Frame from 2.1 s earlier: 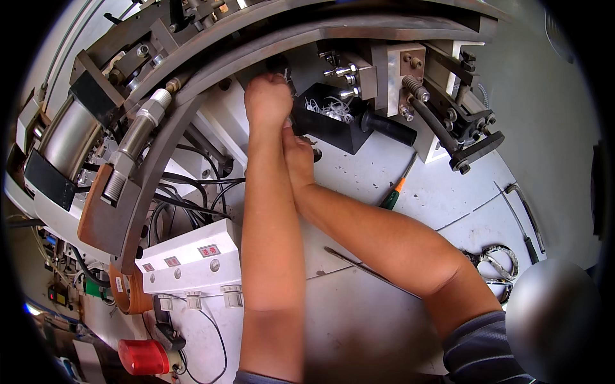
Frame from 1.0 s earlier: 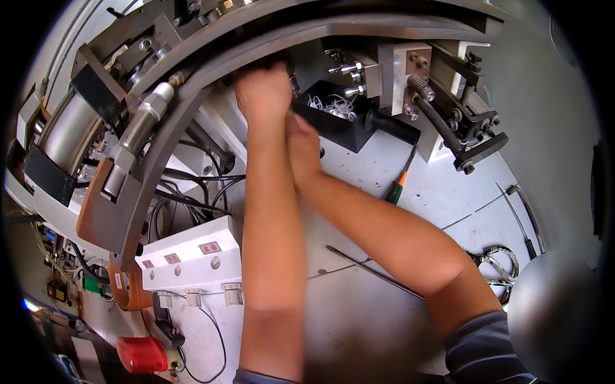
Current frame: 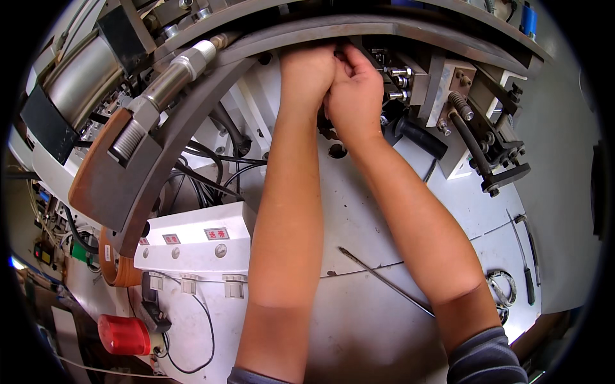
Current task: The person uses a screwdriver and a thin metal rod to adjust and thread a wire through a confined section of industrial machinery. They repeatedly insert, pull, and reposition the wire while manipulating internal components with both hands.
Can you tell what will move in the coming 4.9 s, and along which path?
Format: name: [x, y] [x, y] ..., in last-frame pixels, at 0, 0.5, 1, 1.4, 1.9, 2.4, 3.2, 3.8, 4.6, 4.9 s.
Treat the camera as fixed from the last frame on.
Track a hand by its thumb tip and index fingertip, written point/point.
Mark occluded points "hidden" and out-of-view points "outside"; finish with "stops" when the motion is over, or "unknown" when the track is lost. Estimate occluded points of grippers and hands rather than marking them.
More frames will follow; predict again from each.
screwdriver with black and green handle: [325, 102] [322, 97] [326, 99] [329, 103] [333, 109] [337, 115] hidden hidden hidden hidden
left hand: [333, 38]/[329, 35] [316, 31]/[313, 28] [313, 36]/[314, 45] [340, 43]/[340, 52] [344, 47]/[336, 49] [336, 39]/[332, 53] [344, 35]/[334, 41] [335, 44]/[331, 50] [339, 42]/[331, 45] [344, 41]/[333, 44]
right hand: [328, 55]/[323, 45] [323, 54]/[311, 50] [317, 62]/[306, 59] [309, 66]/[305, 58] [310, 62]/[309, 59] [322, 60]/[320, 62] [311, 63]/[312, 58] [320, 64]/[317, 56] [320, 66]/[320, 58] [313, 67]/[314, 60]

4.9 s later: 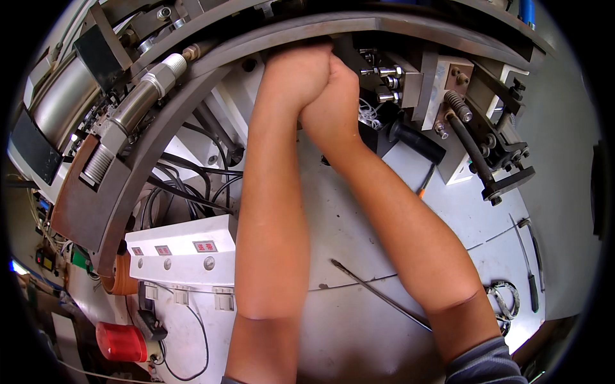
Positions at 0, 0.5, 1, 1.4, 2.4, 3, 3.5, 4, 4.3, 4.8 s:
screwdriver with black and green handle: hidden hidden hidden hidden hidden hidden hidden [310, 102] [323, 82] [325, 81]
left hand: [332, 43]/[322, 47] [328, 37]/[322, 36] [331, 36]/[325, 31] [332, 55]/[324, 52] [334, 54]/[324, 50] [333, 58]/[333, 55] [331, 58]/[328, 51] [309, 58]/[308, 51] [308, 44]/[309, 38] [315, 43]/[314, 33]
right hand: [299, 72]/[301, 64] [310, 75]/[310, 72] [309, 73]/[310, 67] [305, 74]/[310, 67] [315, 75]/[320, 72] [320, 79]/[324, 74] [313, 80]/[314, 77] [305, 93]/[302, 69] [309, 70]/[305, 57] [322, 64]/[315, 52]

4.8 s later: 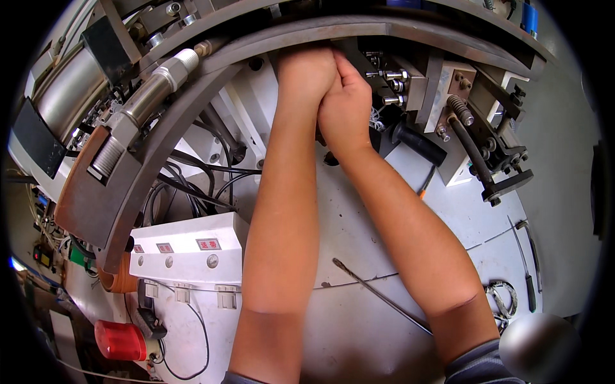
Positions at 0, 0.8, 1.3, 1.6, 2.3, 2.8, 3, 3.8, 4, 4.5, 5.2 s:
screwdriver with black and green handle: [331, 82] [334, 81] [335, 80] [325, 95] [336, 80] [337, 84] [337, 90] [339, 94] [343, 91] [337, 96] [342, 105]
left hand: [322, 44]/[321, 34] [322, 38]/[333, 38] [317, 37]/[317, 37] [321, 40]/[314, 41] [319, 38]/[317, 32] [323, 48]/[337, 58] [324, 54]/[339, 64] [331, 59]/[339, 66] [330, 56]/[343, 64] [326, 60]/[336, 70] [323, 57]/[337, 70]
right hand: [329, 65]/[322, 53] [317, 66]/[321, 56] [316, 65]/[314, 52] [324, 67]/[316, 53] [320, 69]/[322, 57] [326, 74]/[325, 58] [323, 80]/[324, 67] [323, 75]/[324, 62] [327, 77]/[326, 64] [324, 84]/[321, 69] [329, 92]/[327, 72]

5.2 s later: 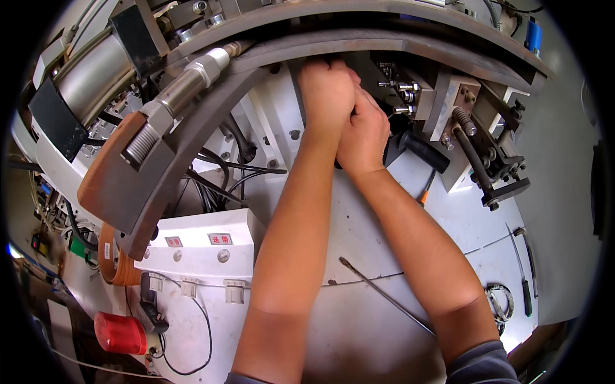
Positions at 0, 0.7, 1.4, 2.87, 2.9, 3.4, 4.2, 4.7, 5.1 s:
left hand: [336, 65]/[348, 78] [337, 64]/[346, 78] [337, 66]/[336, 67] [336, 64]/[346, 75] [336, 64]/[345, 76] [337, 66]/[349, 79] [337, 60]/[346, 74] [348, 74]/[351, 76] [337, 56]/[351, 68]
right hand: [341, 99]/[339, 80] [334, 93]/[334, 77] [328, 107]/[331, 94] [341, 98]/[341, 81] [341, 99]/[340, 82] [342, 109]/[343, 87] [339, 100]/[344, 82] [344, 111]/[351, 89] [343, 93]/[339, 70]

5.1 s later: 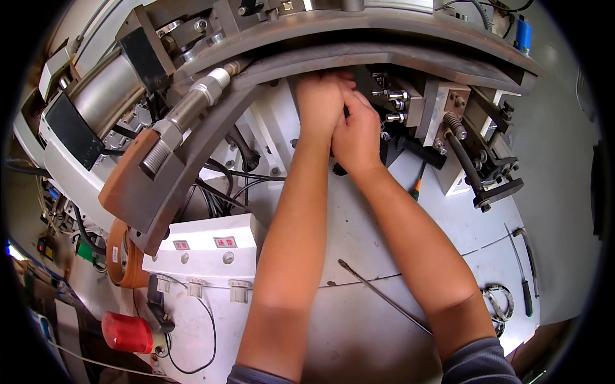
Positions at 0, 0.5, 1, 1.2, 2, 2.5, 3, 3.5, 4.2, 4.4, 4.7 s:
left hand: [332, 67]/[346, 77] [332, 73]/[338, 83] [329, 79]/[333, 93] [339, 76]/[345, 90] [334, 76]/[335, 88] [334, 69]/[332, 76] [338, 74]/[341, 88] [332, 70]/[328, 74] [335, 68]/[337, 79] [334, 67]/[332, 74] [336, 73]/[335, 82]
right hand: [339, 102]/[335, 80] [329, 107]/[331, 90] [323, 118]/[326, 108] [327, 115]/[331, 104] [325, 116]/[330, 100] [329, 108]/[332, 92] [326, 118]/[334, 99] [329, 108]/[331, 90] [331, 103]/[334, 83] [334, 107]/[337, 87] [324, 114]/[332, 97]

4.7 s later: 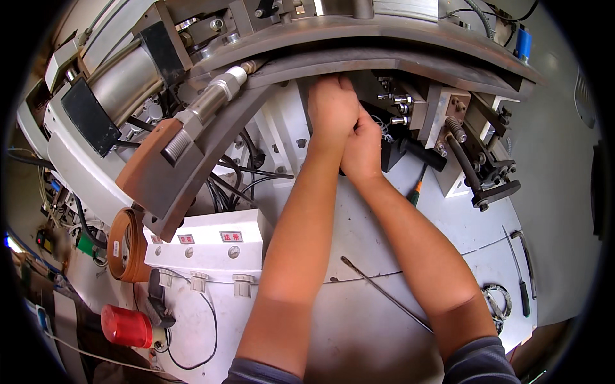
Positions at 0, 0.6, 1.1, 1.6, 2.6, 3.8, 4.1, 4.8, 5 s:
right hand: [332, 116]/[339, 99] [340, 111]/[343, 95] [335, 101]/[337, 84] [335, 104]/[339, 87] [336, 108]/[344, 90] [338, 115]/[341, 96] [336, 105]/[338, 86] [336, 112]/[339, 94] [339, 110]/[341, 90]

